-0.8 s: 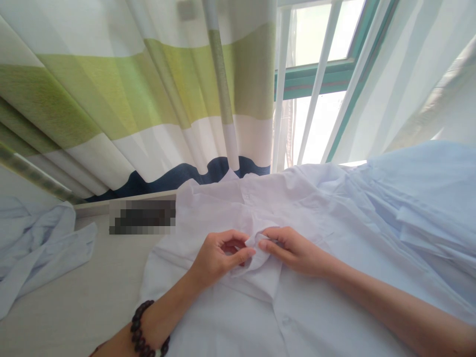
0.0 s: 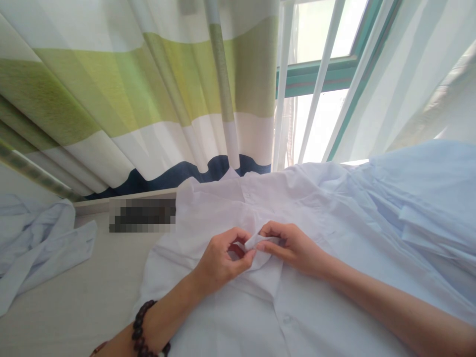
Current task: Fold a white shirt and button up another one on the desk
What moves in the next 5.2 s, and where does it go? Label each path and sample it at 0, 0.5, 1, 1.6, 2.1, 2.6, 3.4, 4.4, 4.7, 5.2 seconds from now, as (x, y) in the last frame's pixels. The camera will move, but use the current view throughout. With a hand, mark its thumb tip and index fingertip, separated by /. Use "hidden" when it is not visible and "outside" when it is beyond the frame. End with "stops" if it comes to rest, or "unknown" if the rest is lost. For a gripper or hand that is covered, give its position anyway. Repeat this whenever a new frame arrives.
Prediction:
left hand: (255, 252)/(253, 248) (258, 252)/(254, 249) (256, 250)/(252, 242) (255, 253)/(256, 245) (249, 251)/(256, 250) (247, 245)/(254, 248) (247, 247)/(255, 246) (253, 247)/(253, 250) (253, 250)/(253, 251) (248, 257)/(254, 252)
right hand: (258, 246)/(263, 247) (258, 247)/(257, 253) (261, 242)/(264, 233) (260, 245)/(258, 241) (264, 250)/(261, 249) (266, 252)/(260, 257) (268, 251)/(262, 253) (265, 250)/(264, 250) (267, 251)/(261, 254) (265, 256)/(262, 263)

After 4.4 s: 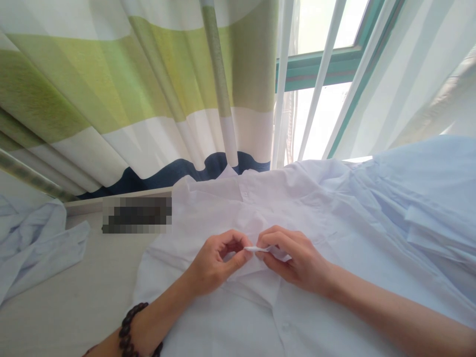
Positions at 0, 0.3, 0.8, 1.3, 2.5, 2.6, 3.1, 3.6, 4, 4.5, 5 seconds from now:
left hand: (251, 251)/(250, 253) (250, 254)/(251, 255) (245, 261)/(251, 255) (247, 258)/(252, 257) (248, 256)/(254, 257) (248, 257)/(253, 258) (246, 258)/(254, 260) (248, 253)/(251, 254) (248, 255)/(251, 259) (251, 257)/(251, 257) (244, 257)/(250, 257)
right hand: (263, 255)/(262, 254) (265, 255)/(259, 258) (263, 261)/(260, 268) (264, 260)/(259, 265) (269, 262)/(264, 273) (269, 263)/(264, 274) (267, 261)/(262, 263) (264, 257)/(261, 260) (263, 259)/(259, 259) (261, 259)/(259, 259) (262, 261)/(259, 265)

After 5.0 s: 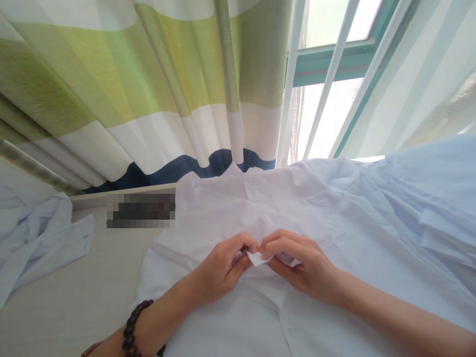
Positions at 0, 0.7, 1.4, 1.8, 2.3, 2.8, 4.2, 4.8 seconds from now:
left hand: (249, 256)/(256, 257) (257, 264)/(260, 267) (254, 256)/(257, 257) (252, 259)/(261, 260) (254, 256)/(258, 253) (254, 253)/(255, 253) (249, 250)/(254, 248) (247, 257)/(258, 254)
right hand: (269, 261)/(266, 266) (266, 269)/(264, 266) (273, 261)/(266, 261) (273, 263)/(266, 266) (275, 261)/(266, 257) (272, 256)/(267, 253) (271, 260)/(264, 262) (270, 265)/(261, 264)

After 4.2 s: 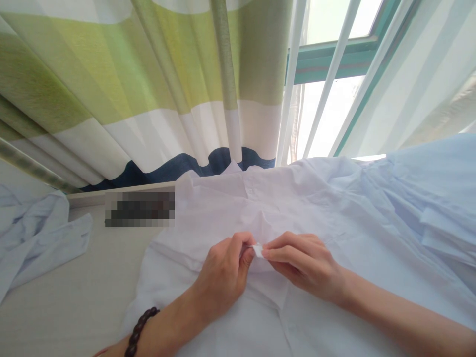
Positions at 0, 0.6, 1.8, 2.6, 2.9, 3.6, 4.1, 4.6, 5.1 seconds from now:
white button-up shirt: (272, 279) (271, 280) (281, 294) (292, 298) (291, 297) (297, 300) (287, 287) (293, 289) (298, 296)
left hand: (250, 249)/(255, 247) (248, 256)/(259, 253) (258, 280)/(270, 280) (280, 303)/(286, 319) (283, 315)/(296, 319) (279, 305)/(284, 292) (247, 255)/(253, 223) (248, 258)/(256, 226) (242, 253)/(253, 222)
right hand: (272, 259)/(265, 261) (271, 264)/(262, 264) (285, 270)/(277, 278) (336, 327)/(310, 322) (319, 311)/(305, 319) (391, 325)/(343, 313) (472, 289)/(436, 283) (440, 340)/(401, 292) outside

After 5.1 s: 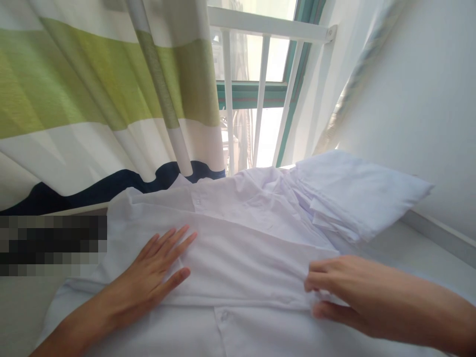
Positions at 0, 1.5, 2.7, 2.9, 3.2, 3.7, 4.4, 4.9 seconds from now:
white button-up shirt: (227, 290) (196, 291) (208, 261) (209, 259) (208, 256) (208, 252) (211, 257) (211, 258)
left hand: (185, 267)/(195, 234) (152, 255)/(157, 230) (186, 201)/(181, 183) (189, 210)/(185, 190) (190, 208)/(185, 189) (190, 209)/(185, 188) (199, 208)/(201, 193) (199, 210)/(203, 194)
right hand: (308, 307)/(311, 305) (223, 295)/(211, 259) (207, 179)/(204, 170) (211, 184)/(204, 184) (213, 189)/(206, 191) (211, 184)/(209, 191) (222, 176)/(213, 183) (219, 182)/(213, 182)

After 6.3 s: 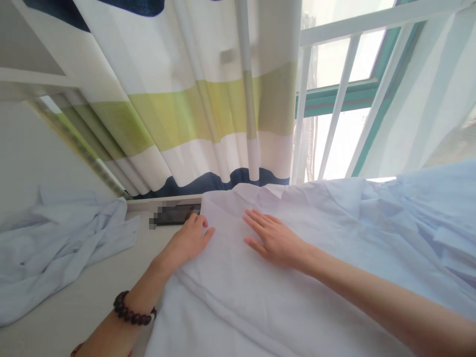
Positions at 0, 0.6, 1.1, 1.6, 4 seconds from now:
white button-up shirt: (271, 283) (274, 292) (287, 287) (280, 285) (297, 287)
left hand: (213, 226)/(208, 227) (185, 260)/(183, 251) (281, 237)/(277, 227) (287, 250)/(291, 230) (269, 224)/(265, 204)
right hand: (247, 238)/(244, 217) (238, 246)/(237, 227) (328, 201)/(329, 192) (350, 202)/(357, 200) (387, 239)/(363, 227)

